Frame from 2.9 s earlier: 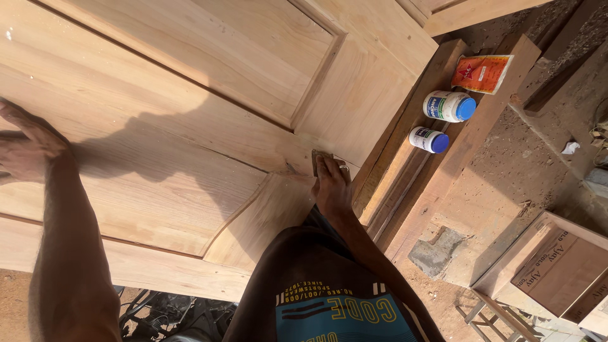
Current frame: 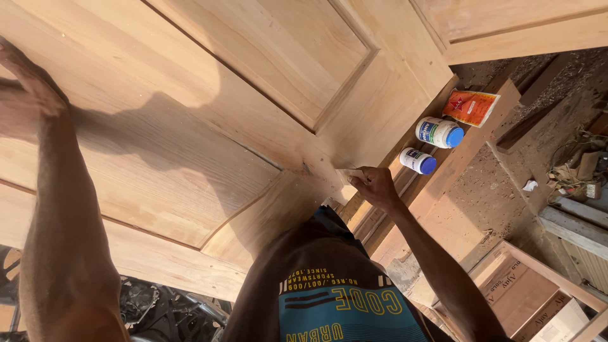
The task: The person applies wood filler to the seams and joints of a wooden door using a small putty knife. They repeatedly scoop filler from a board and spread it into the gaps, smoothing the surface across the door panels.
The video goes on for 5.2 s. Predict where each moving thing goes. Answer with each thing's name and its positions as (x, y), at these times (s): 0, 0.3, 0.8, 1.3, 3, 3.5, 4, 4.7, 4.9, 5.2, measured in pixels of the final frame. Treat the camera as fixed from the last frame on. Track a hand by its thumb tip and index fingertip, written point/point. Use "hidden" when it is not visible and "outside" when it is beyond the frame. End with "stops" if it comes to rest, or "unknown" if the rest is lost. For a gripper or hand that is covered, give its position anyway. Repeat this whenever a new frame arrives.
small flat putty knife blade: (350, 176) (317, 148) (316, 155) (311, 154) (343, 149) (330, 144) (320, 155) (355, 209) (388, 233) (416, 261)
right hand: (349, 176)/(344, 169) (316, 163)/(320, 141) (318, 166)/(317, 144) (317, 167)/(322, 146) (345, 153)/(344, 138) (332, 155)/(331, 135) (322, 158)/(320, 146) (358, 210)/(354, 205) (388, 235)/(384, 230) (416, 261)/(417, 257)

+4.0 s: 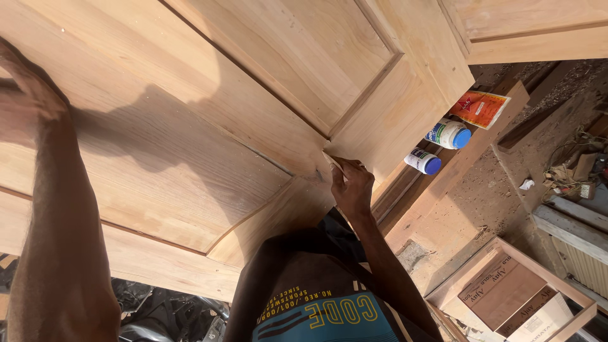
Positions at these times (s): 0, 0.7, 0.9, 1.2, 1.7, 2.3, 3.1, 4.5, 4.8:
small flat putty knife blade: (333, 161) (368, 216) (401, 240) (427, 266) (439, 288) (384, 216) (373, 177) (376, 182) (383, 197)
right hand: (336, 163)/(334, 151) (371, 217)/(367, 212) (400, 241)/(397, 236) (427, 266)/(428, 261) (439, 287)/(439, 283) (385, 226)/(386, 216) (366, 194)/(367, 175) (382, 186)/(371, 178) (390, 201)/(382, 192)

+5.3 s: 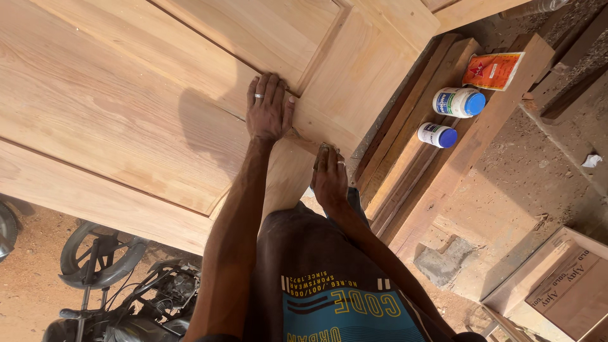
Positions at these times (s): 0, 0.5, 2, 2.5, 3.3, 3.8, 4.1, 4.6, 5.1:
small flat putty knife blade: (326, 152) (323, 154) (306, 135) (287, 123) (302, 136) (276, 131) (295, 138) (351, 180) (306, 148)
left hand: (291, 95)/(283, 80) (290, 91)/(281, 77) (123, 102)/(90, 96) (123, 89)/(83, 88) (127, 89)/(85, 93) (126, 89)/(82, 93) (130, 92)/(86, 97) (129, 89)/(80, 93) (140, 93)/(109, 99)
right hand: (322, 168)/(328, 150) (331, 161)/(324, 148) (308, 149)/(309, 139) (300, 131)/(289, 116) (302, 155)/(302, 136) (282, 143)/(274, 120) (307, 141)/(294, 132) (352, 179)/(349, 171) (313, 151)/(301, 144)

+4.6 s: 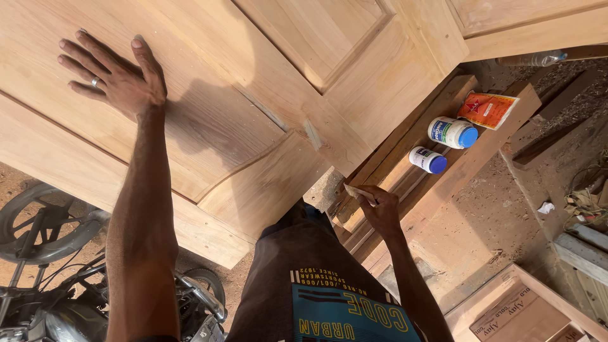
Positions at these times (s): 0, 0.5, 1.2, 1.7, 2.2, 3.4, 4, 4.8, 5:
small flat putty knife blade: (358, 193) (318, 152) (387, 178) (383, 158) (370, 182) (312, 146) (371, 210) (429, 243) (440, 237)
left hand: (140, 49)/(81, 40) (151, 57)/(111, 56) (146, 43)/(86, 42) (153, 78)/(121, 53) (146, 57)/(98, 46) (151, 53)/(100, 58) (144, 53)/(85, 42) (366, 211)/(379, 195) (367, 205)/(374, 182)
right hand: (359, 192)/(358, 183) (325, 156)/(315, 147) (383, 178)/(388, 172) (376, 162)/(378, 156) (365, 182)/(368, 176) (316, 150)/(307, 138) (371, 216)/(370, 210) (433, 245)/(435, 241) (443, 240)/(444, 235)

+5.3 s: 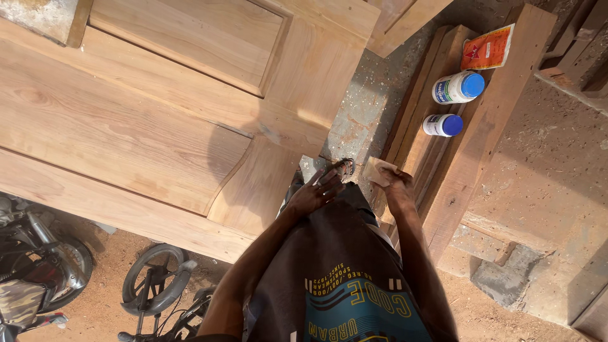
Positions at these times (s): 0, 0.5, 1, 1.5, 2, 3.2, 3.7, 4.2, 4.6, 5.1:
small flat putty knife blade: (379, 171) (320, 148) (320, 153) (317, 147) (380, 149) outside outside outside outside outside
left hand: (332, 192)/(345, 180) (242, 177)/(217, 169) (242, 174)/(216, 167) (241, 174)/(214, 165) (244, 174)/(216, 164) (388, 125)/(379, 138) (270, 15)/(258, 29) (206, 17)/(195, 43) (212, 16)/(202, 42) (378, 91)/(372, 108)
right hand: (381, 169)/(378, 167) (321, 170)/(318, 152) (326, 159)/(321, 143) (324, 159)/(317, 143) (380, 144)/(381, 144) outside outside outside outside outside

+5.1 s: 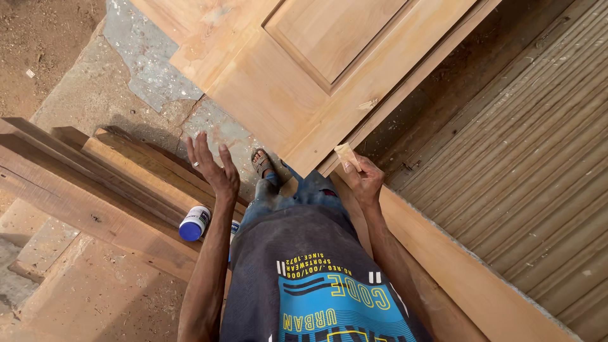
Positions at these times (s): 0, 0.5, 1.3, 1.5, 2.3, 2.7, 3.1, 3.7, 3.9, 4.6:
small flat putty knife blade: (347, 157) (374, 137) (383, 97) (372, 106) (394, 96) (380, 100) (365, 112) (376, 99) (393, 82) (318, 161)
left hand: (222, 147)/(205, 135) (221, 244)/(214, 237) (229, 226)/(229, 225) (232, 227)/(232, 227) (217, 240)/(222, 239) (237, 241)/(242, 235) (237, 237)/(243, 239) (215, 246)/(220, 245) (228, 245)/(233, 244) (215, 242)/(220, 240)
right hand: (351, 163)/(353, 150) (373, 145)/(380, 132) (385, 99)/(386, 88) (372, 116)/(371, 102) (395, 100)/(394, 86) (382, 110)/(383, 102) (370, 119)/(363, 109) (386, 96)/(375, 91) (395, 80)/(392, 71) (321, 168)/(314, 155)

